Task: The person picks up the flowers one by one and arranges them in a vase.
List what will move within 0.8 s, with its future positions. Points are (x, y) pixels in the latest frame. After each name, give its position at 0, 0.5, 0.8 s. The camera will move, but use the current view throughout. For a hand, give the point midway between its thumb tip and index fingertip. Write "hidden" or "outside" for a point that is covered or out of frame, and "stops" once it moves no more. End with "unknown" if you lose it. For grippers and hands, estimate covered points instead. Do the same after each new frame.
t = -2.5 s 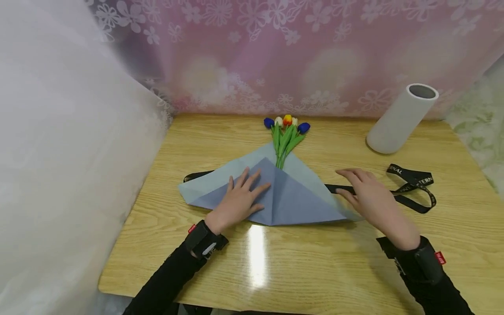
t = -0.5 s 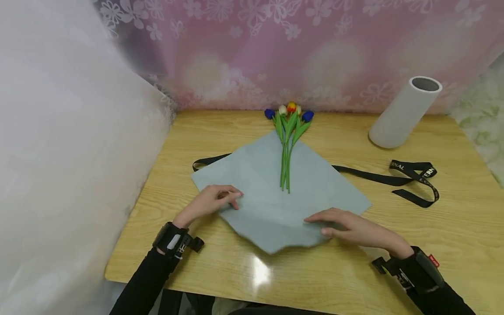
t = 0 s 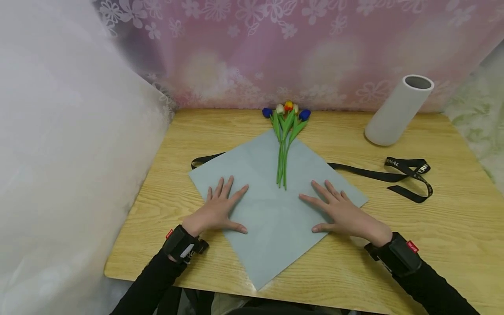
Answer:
left hand: (250, 207) (245, 208) (251, 189)
right hand: (310, 212) (330, 211) (374, 192)

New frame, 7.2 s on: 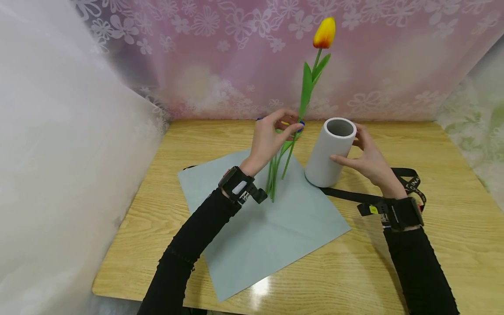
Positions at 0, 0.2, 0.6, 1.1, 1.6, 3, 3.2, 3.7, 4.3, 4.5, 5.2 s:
yellow-red tulip: (307, 92) (310, 72) (327, 31) (361, 63) (362, 87) (357, 114) stops
left hand: (304, 123) (309, 105) (333, 59) (361, 88) (360, 116) (339, 109) (319, 104) (287, 127) (281, 148) (282, 152) (277, 154)

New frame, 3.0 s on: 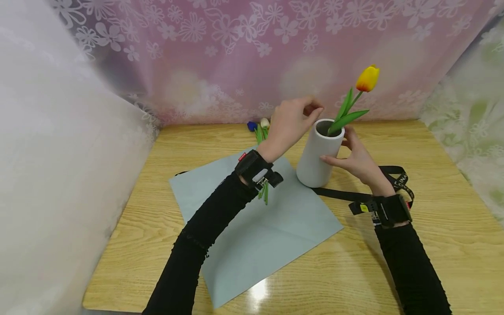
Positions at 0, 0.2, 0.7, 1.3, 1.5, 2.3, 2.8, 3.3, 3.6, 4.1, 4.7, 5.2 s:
white tulip: (265, 129) (265, 129) (265, 129) (265, 129) (264, 137) (264, 139) (266, 137) (267, 129) (266, 119) (269, 91) (283, 58) (295, 39)
left hand: (326, 111) (306, 106) (276, 129) (272, 151) (273, 154) (268, 156) (270, 154) (271, 147) (272, 137) (277, 114) (290, 86) (306, 70)

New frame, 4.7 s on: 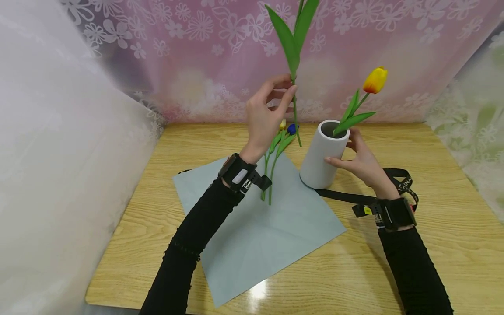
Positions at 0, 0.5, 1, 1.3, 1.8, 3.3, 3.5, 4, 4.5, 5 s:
white tulip: (294, 58) (306, 38) (353, 78) (357, 98) (361, 109) (359, 122) stops
left hand: (297, 86) (315, 70) (345, 105) (345, 119) (346, 134) (316, 117) (302, 112) (272, 119) (280, 147) (281, 160)

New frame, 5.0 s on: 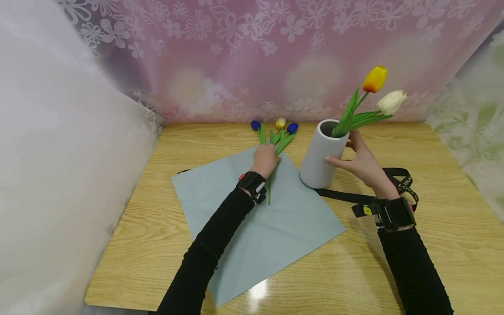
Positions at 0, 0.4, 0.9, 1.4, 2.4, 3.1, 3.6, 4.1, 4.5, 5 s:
blue tulip: (282, 144) (281, 146) (279, 148) (281, 147) (291, 119) (299, 89) (311, 58) (320, 25) (339, 49) (338, 76)
left hand: (280, 160) (276, 157) (275, 160) (277, 157) (286, 135) (296, 115) (308, 90) (322, 51) (336, 73) (333, 98)

